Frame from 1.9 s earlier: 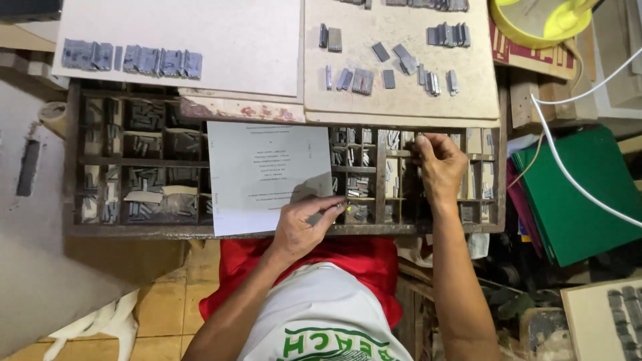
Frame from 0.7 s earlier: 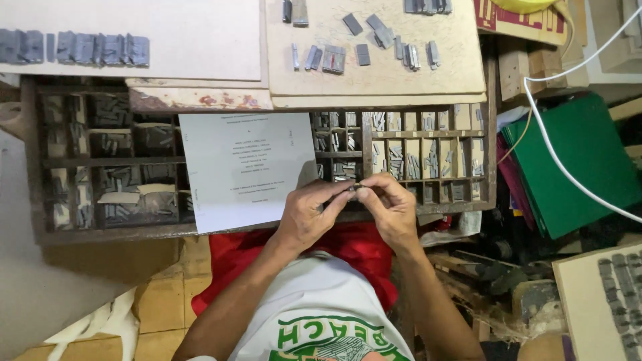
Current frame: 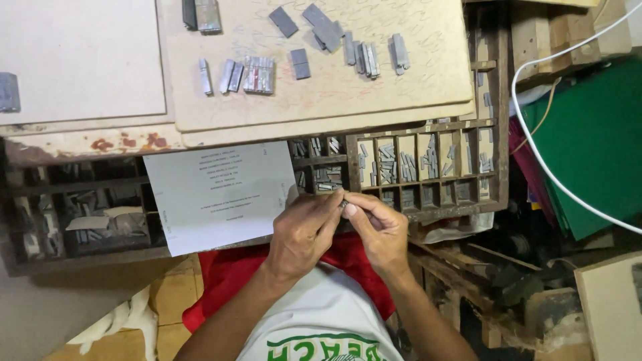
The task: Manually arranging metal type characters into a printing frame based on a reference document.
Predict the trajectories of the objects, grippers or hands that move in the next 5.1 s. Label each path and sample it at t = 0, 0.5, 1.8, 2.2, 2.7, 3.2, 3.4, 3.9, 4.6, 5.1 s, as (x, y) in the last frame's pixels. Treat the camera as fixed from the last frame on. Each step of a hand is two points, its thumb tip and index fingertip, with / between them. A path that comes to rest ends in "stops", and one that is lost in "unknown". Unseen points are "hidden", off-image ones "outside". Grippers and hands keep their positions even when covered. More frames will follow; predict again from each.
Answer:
dark wooden type case drawer: (256, 175) (256, 175) (256, 175) (256, 175) (256, 175) (256, 175) (256, 175) (256, 175) (236, 174) (224, 167)
small row of metal type pieces: (342, 203) (333, 190) (339, 198) (359, 206) (352, 222) (355, 230) (355, 231) (347, 224) hidden hidden
left hand: (340, 205)/(347, 191) (334, 190)/(340, 181) (339, 201)/(341, 190) (345, 209)/(353, 200) (344, 224)/(349, 215) (339, 228)/(350, 223) (340, 227)/(352, 221) (329, 221)/(336, 209) (15, 264)/(22, 252) outside/(3, 204)
right hand: (348, 206)/(344, 196) (404, 141)/(399, 139) (407, 178)/(404, 172) (383, 208)/(386, 202) (373, 222)/(378, 221) (372, 226)/(375, 222) (367, 227)/(368, 221) (366, 228)/(360, 220) (435, 195)/(433, 189) (428, 162)/(428, 146)

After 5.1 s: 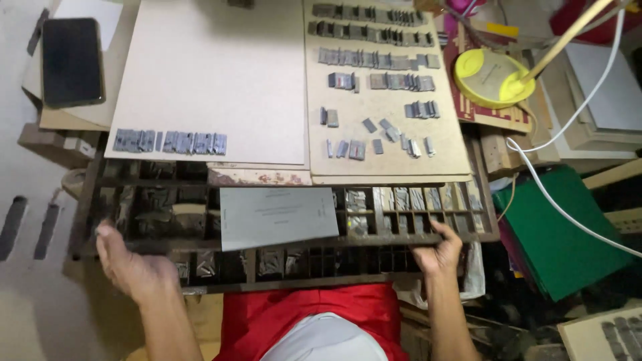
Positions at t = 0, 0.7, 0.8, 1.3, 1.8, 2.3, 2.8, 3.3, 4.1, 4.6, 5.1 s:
dark wooden type case drawer: (288, 206) (309, 179) stops
small row of metal type pieces: hidden hidden hidden (347, 257) (345, 266) (342, 265) (344, 266) (339, 268) (356, 279) (355, 278) (343, 261)
cardboard strip: hidden (413, 218) (413, 218) (413, 218) (430, 225) (456, 226) (432, 224) (291, 227) (287, 224) stops
left hand: (107, 224)/(106, 219) (122, 187)/(118, 188) (165, 212)/(163, 210) (350, 266)/(351, 252) (345, 274)/(346, 261) (344, 271)/(346, 261) (345, 267)/(349, 261) (343, 268)/(346, 260) (352, 280)/(358, 271) (351, 281)/(358, 270) (344, 269)/(346, 260)
right hand: (431, 222)/(429, 212) (423, 191)/(410, 190) (406, 221)/(397, 213) (384, 268)/(379, 258) (420, 253)/(437, 239) (444, 261)/(462, 252) (426, 263)/(444, 247) (340, 268)/(345, 242) (359, 282)/(360, 272) (359, 280)/(360, 273) (371, 222)/(367, 225)

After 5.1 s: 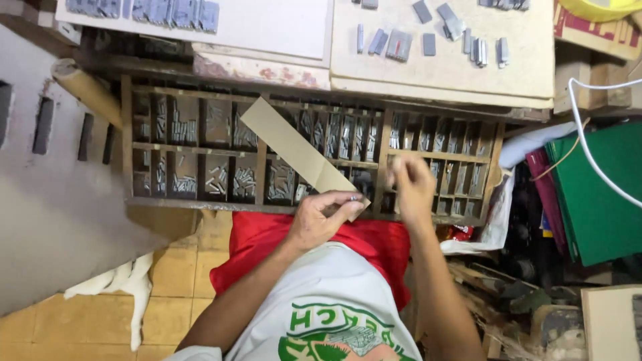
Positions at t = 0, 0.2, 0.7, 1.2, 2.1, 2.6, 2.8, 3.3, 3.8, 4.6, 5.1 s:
small row of metal type pieces: (357, 200) (352, 197) (352, 198) (361, 206) (364, 207) (368, 211) (368, 211) (367, 214) (369, 218) (371, 225) (365, 209)
left hand: (357, 208)/(361, 198) (353, 202)/(356, 195) (360, 209)/(363, 200) (364, 213)/(366, 205) (366, 209)/(373, 199) (363, 213)/(373, 202) (362, 214)/(372, 203) (364, 217)/(374, 209) (362, 218)/(365, 207) (373, 230)/(378, 220) (362, 214)/(367, 206)
right hand: (395, 160)/(390, 164) (391, 119)/(390, 120) (397, 142)/(395, 141) (416, 206)/(442, 198) (413, 154)/(411, 145) (370, 216)/(374, 204) (369, 216)/(372, 205) (368, 215)/(370, 212) (346, 192)/(345, 189) (456, 147)/(454, 147) (451, 136)/(453, 134)

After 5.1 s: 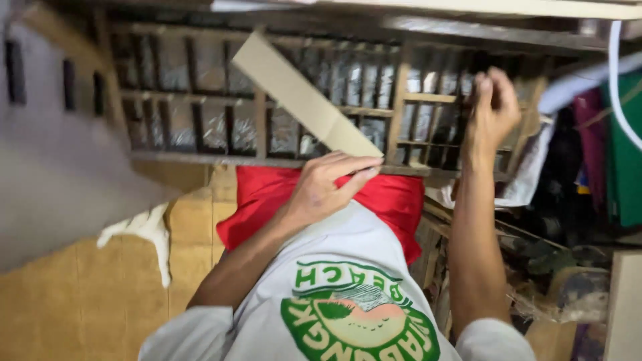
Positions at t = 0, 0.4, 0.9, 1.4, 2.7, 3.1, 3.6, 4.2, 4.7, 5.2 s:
small row of metal type pieces: (376, 166) (371, 172) hidden hidden hidden hidden hidden (380, 153) (398, 165) (391, 163)
left hand: (372, 173)/(379, 163) (367, 176)/(378, 165) (318, 141)/(320, 136) (219, 133)/(205, 114) (212, 123)/(212, 114) (223, 116)/(222, 106) (274, 120)/(274, 113) (366, 162)/(383, 154) (393, 166)/(399, 158) (387, 163)/(394, 153)
right hand: (485, 78)/(488, 75) (395, 175)/(399, 165) (374, 170)/(388, 141) (423, 142)/(424, 130) outside outside outside (392, 164)/(399, 113) (398, 171)/(406, 154) (392, 169)/(399, 152)

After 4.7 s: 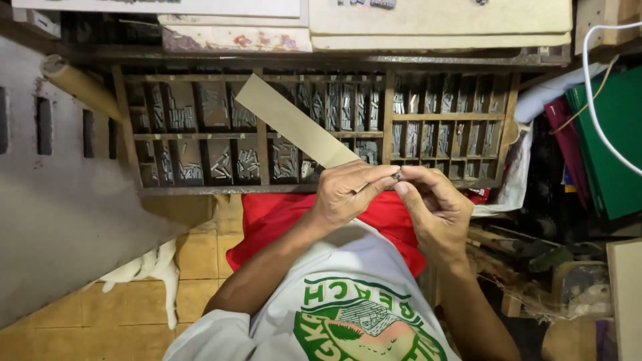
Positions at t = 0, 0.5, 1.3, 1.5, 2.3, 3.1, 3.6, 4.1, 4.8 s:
small row of metal type pieces: (396, 176) (390, 176) (365, 176) (351, 163) hidden hidden (350, 179) (382, 209) (356, 192)
left hand: (392, 178)/(397, 170) (386, 176)/(391, 166) (363, 176)/(368, 174) (348, 165)/(352, 163) (113, 95)/(113, 82) (131, 52)/(114, 63) (346, 180)/(347, 171) (377, 210)/(385, 203) (352, 195)/(358, 187)
right hand: (397, 183)/(403, 166) (391, 181)/(396, 165) (499, 89)/(501, 94) (507, 94)/(517, 89) (538, 88)/(529, 86) (538, 53)/(524, 40) (401, 189)/(401, 181) (387, 214)/(389, 205) (394, 113)/(389, 124)

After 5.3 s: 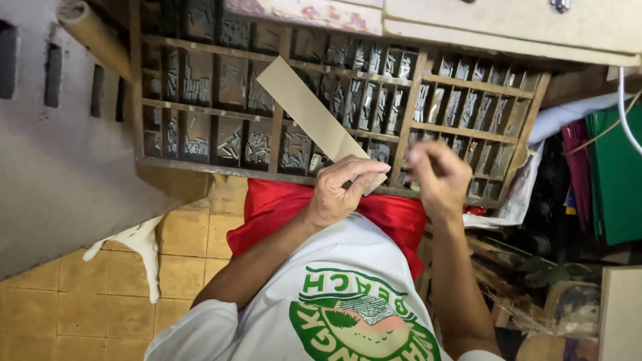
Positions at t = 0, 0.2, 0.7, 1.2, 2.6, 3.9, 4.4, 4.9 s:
small row of metal type pieces: (384, 171) (388, 177) (403, 168) (407, 168) hidden hidden hidden (417, 176)
left hand: (376, 169)/(386, 164) (381, 172)/(391, 168) (394, 168)/(408, 160) (403, 166)/(420, 157) (336, 147)/(343, 137) (397, 186)/(404, 175) (381, 185)/(390, 173) (414, 184)/(422, 169)
right hand: (412, 149)/(410, 148) (395, 182)/(401, 174) (402, 172)/(406, 170) (406, 173)/(412, 170) (536, 88)/(541, 81) (527, 87)/(535, 74) (564, 18)/outside (573, 20)/(574, 14)

